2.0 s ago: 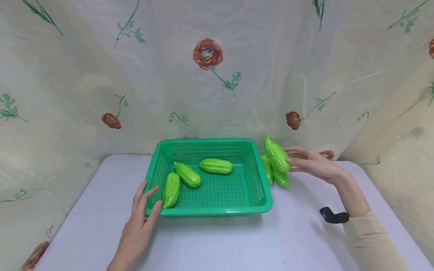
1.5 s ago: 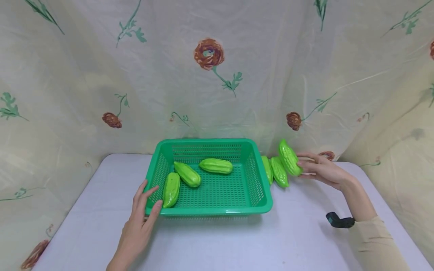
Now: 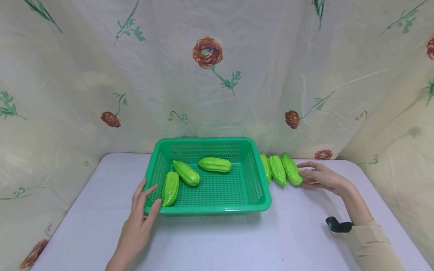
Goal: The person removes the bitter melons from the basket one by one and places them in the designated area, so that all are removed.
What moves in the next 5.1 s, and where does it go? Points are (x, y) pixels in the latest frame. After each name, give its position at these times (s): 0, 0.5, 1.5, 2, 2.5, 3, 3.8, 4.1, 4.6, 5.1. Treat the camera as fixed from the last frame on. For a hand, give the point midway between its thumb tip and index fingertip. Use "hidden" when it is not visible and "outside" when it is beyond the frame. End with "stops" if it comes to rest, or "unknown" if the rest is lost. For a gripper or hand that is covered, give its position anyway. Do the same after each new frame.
right hand: (298, 167) (297, 164) (279, 144) (257, 145) (233, 142) (215, 139) (207, 148) (209, 149) (210, 154) (212, 160)

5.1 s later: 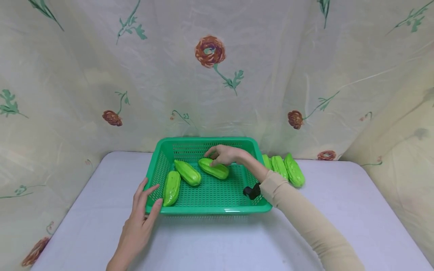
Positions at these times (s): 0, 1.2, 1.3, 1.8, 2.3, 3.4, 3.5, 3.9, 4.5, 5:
green bitter melon: (214, 169) (212, 166) (211, 165) (211, 159) (223, 158) (281, 153) (287, 154) (307, 156) (310, 170) (308, 170)
right hand: (213, 160) (212, 156) (211, 156) (213, 149) (225, 147) (282, 142) (288, 142) (307, 146) (308, 158) (308, 159)

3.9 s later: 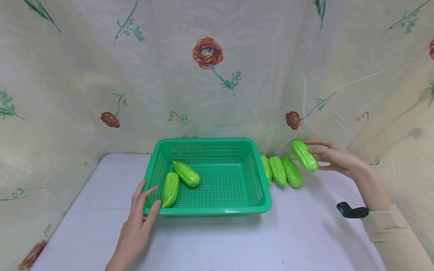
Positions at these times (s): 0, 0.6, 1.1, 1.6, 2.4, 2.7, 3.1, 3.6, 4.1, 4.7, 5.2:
green bitter melon: (304, 156) (309, 169) (305, 169) stops
right hand: (305, 146) (306, 158) (306, 159) (307, 158) (307, 159) (311, 151) (303, 144) (279, 144) (258, 147) (233, 143) (210, 146)

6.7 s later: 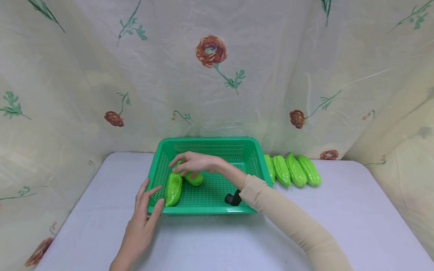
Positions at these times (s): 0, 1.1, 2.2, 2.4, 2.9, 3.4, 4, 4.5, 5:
green bitter melon: (193, 176) (189, 173) (189, 173) (189, 172) (185, 164) (190, 154) (208, 146) (232, 142) (250, 141)
right hand: (181, 166) (189, 159) (191, 162) (191, 162) (189, 154) (194, 145) (212, 138) (234, 133) (253, 132)

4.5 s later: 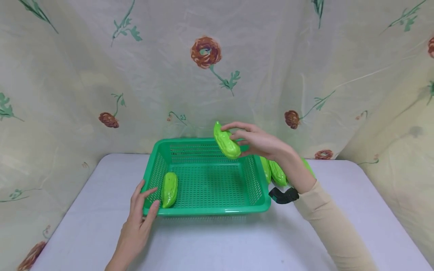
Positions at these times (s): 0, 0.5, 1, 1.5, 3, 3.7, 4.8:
green bitter melon: (227, 142) (245, 141) (270, 144) (300, 152) (319, 168) (317, 169) (317, 170)
right hand: (230, 133) (249, 133) (272, 136) (298, 143) (319, 158) (317, 158) (293, 137)

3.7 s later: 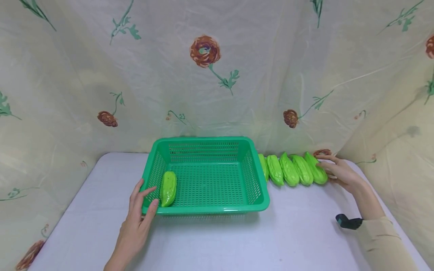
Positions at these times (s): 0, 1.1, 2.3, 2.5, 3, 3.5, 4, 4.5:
right hand: (316, 157) (292, 136) (209, 137) (200, 140) (186, 147) (179, 164) (178, 168) (177, 171)

